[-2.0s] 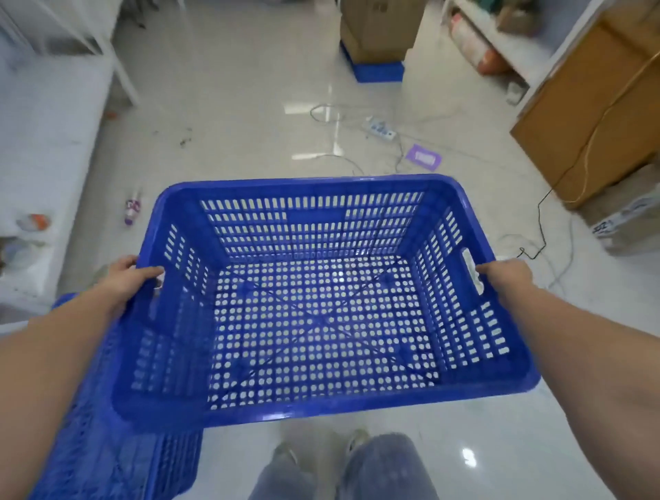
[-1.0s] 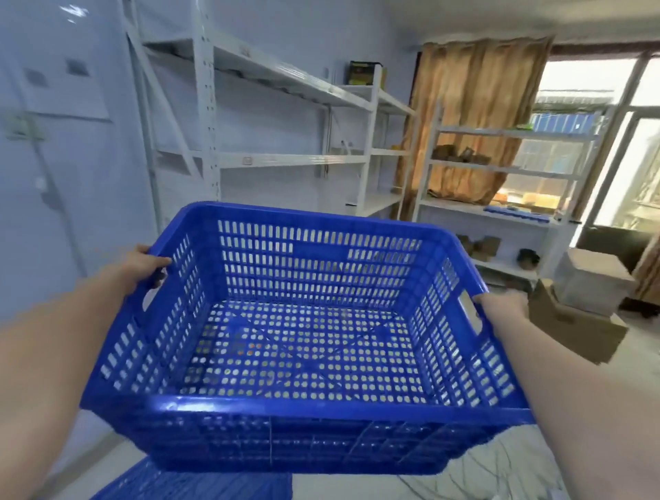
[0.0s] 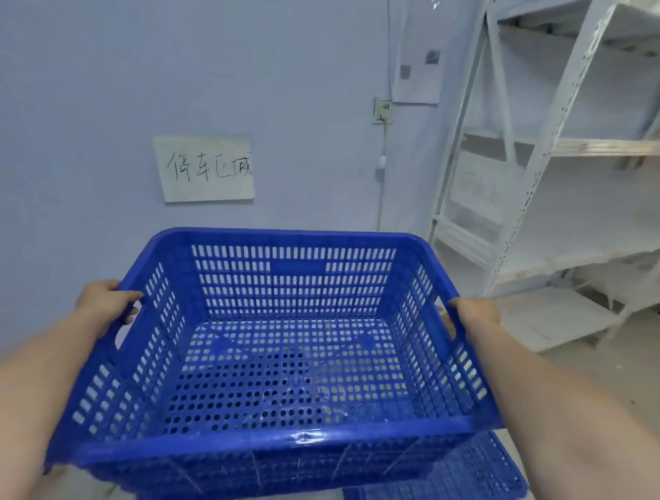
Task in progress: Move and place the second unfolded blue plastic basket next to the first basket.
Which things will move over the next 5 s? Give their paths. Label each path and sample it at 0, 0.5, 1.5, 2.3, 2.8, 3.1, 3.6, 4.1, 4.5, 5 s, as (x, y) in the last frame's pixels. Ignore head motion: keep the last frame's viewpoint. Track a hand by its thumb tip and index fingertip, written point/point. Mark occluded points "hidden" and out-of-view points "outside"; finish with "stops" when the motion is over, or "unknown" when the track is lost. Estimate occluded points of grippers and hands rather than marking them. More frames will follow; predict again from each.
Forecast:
blue perforated plastic basket: (289, 361) (239, 318) (233, 339) (237, 355) (232, 361) (231, 362) (231, 361) (232, 361) (232, 359) (241, 371)
left hand: (138, 298)/(137, 295) (104, 289)/(102, 293) (151, 338)/(142, 347) (156, 365)/(147, 367) (144, 376)/(138, 375) (150, 376)/(139, 369) (151, 381)/(133, 385) (149, 376)/(136, 381) (159, 380)/(148, 379) (256, 328)/(256, 328)
right hand: (448, 308)/(454, 315) (346, 266)/(348, 274) (311, 303)/(313, 311) (312, 333)/(318, 336) (308, 337)/(315, 343) (307, 342)/(315, 343) (303, 341)/(315, 338) (304, 339)/(315, 339) (298, 336)/(311, 337) (319, 335)/(334, 328)

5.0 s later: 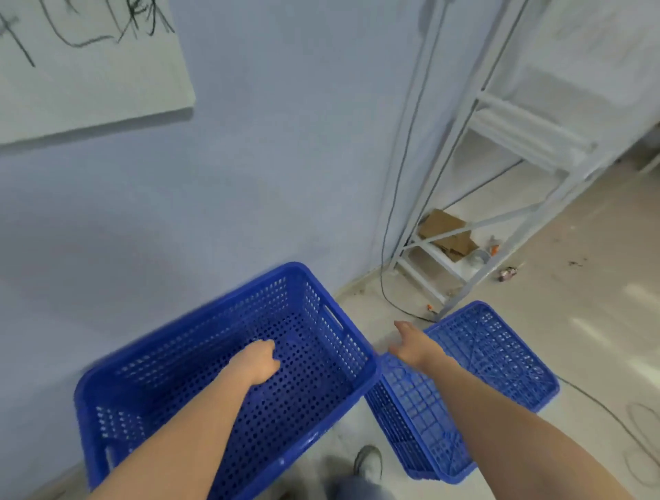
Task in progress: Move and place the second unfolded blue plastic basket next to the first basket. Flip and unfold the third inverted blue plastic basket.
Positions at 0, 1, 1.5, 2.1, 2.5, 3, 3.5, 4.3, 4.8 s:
blue perforated plastic basket: (464, 390) (464, 390) (464, 390) (453, 369) (454, 369) (492, 391) (509, 407) (487, 403) (500, 403)
left hand: (280, 358)/(272, 348) (512, 375)/(501, 371) (489, 409)/(482, 392) (494, 469)/(482, 427) (484, 462)/(483, 428) (532, 479)/(523, 448) (533, 459)/(529, 429) (493, 400)/(494, 384) (459, 393)/(467, 388)
right hand: (388, 344)/(396, 319) (604, 433)/(610, 427) (526, 447)/(539, 445) (489, 479)/(496, 482) outside outside outside (516, 472)/(511, 474) (550, 457)/(555, 480)

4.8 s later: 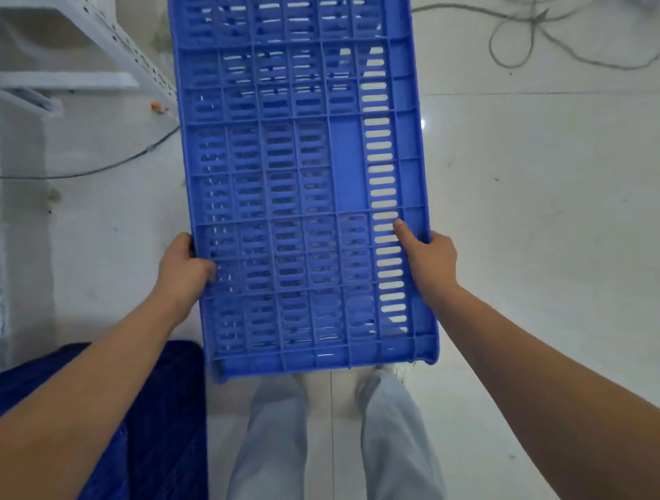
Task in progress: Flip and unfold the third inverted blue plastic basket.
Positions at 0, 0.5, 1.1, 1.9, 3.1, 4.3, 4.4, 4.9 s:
blue perforated plastic basket: (307, 180) (400, 196) (445, 192) (342, 196) (312, 222) (343, 224) (341, 222) (341, 233)
left hand: (209, 277)/(212, 253) (292, 281)/(295, 256) (333, 242)/(341, 212) (223, 245)/(231, 227) (209, 198)/(199, 174) (212, 261)/(200, 261) (200, 254)/(188, 252) (204, 290)/(196, 287)
right hand: (396, 219)/(419, 248) (481, 251)/(480, 278) (538, 233)/(524, 234) (422, 217)/(419, 234) (222, 293)/(234, 272) (348, 360)/(336, 325) (356, 363)/(338, 326) (374, 367)/(356, 331)

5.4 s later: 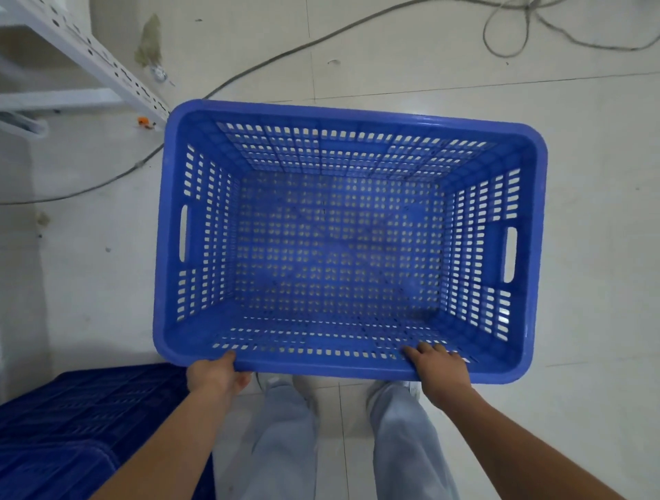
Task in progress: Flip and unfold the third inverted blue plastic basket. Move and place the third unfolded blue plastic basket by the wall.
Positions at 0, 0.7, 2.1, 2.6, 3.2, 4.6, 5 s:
blue perforated plastic basket: (349, 243) (347, 255) (346, 269) hidden hidden hidden hidden
left hand: (235, 354)/(226, 352) (189, 323)/(177, 325) outside unknown
right hand: (424, 369)/(404, 340) (431, 314)/(426, 306) outside unknown

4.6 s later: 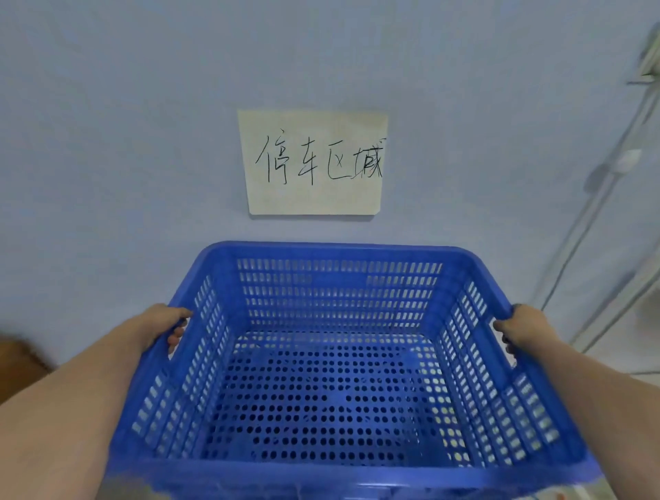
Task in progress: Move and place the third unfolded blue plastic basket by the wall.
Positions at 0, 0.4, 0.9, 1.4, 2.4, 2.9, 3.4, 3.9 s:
blue perforated plastic basket: (345, 376) (339, 384) (330, 388) (328, 393) (322, 389) (323, 391) (323, 393) (335, 398)
left hand: (188, 318)/(176, 327) (184, 343)/(178, 353) (185, 350)/(181, 353) (181, 354)/(178, 359) (183, 347)/(177, 353) (183, 348)/(178, 354) (183, 350)/(175, 357) (207, 372)/(191, 359)
right hand: (500, 326)/(504, 326) (467, 324)/(472, 324) (460, 338)/(462, 335) (461, 340)/(462, 335) (448, 334)/(456, 338) (449, 336)/(458, 340) (451, 338)/(460, 342) (449, 342)/(457, 334)

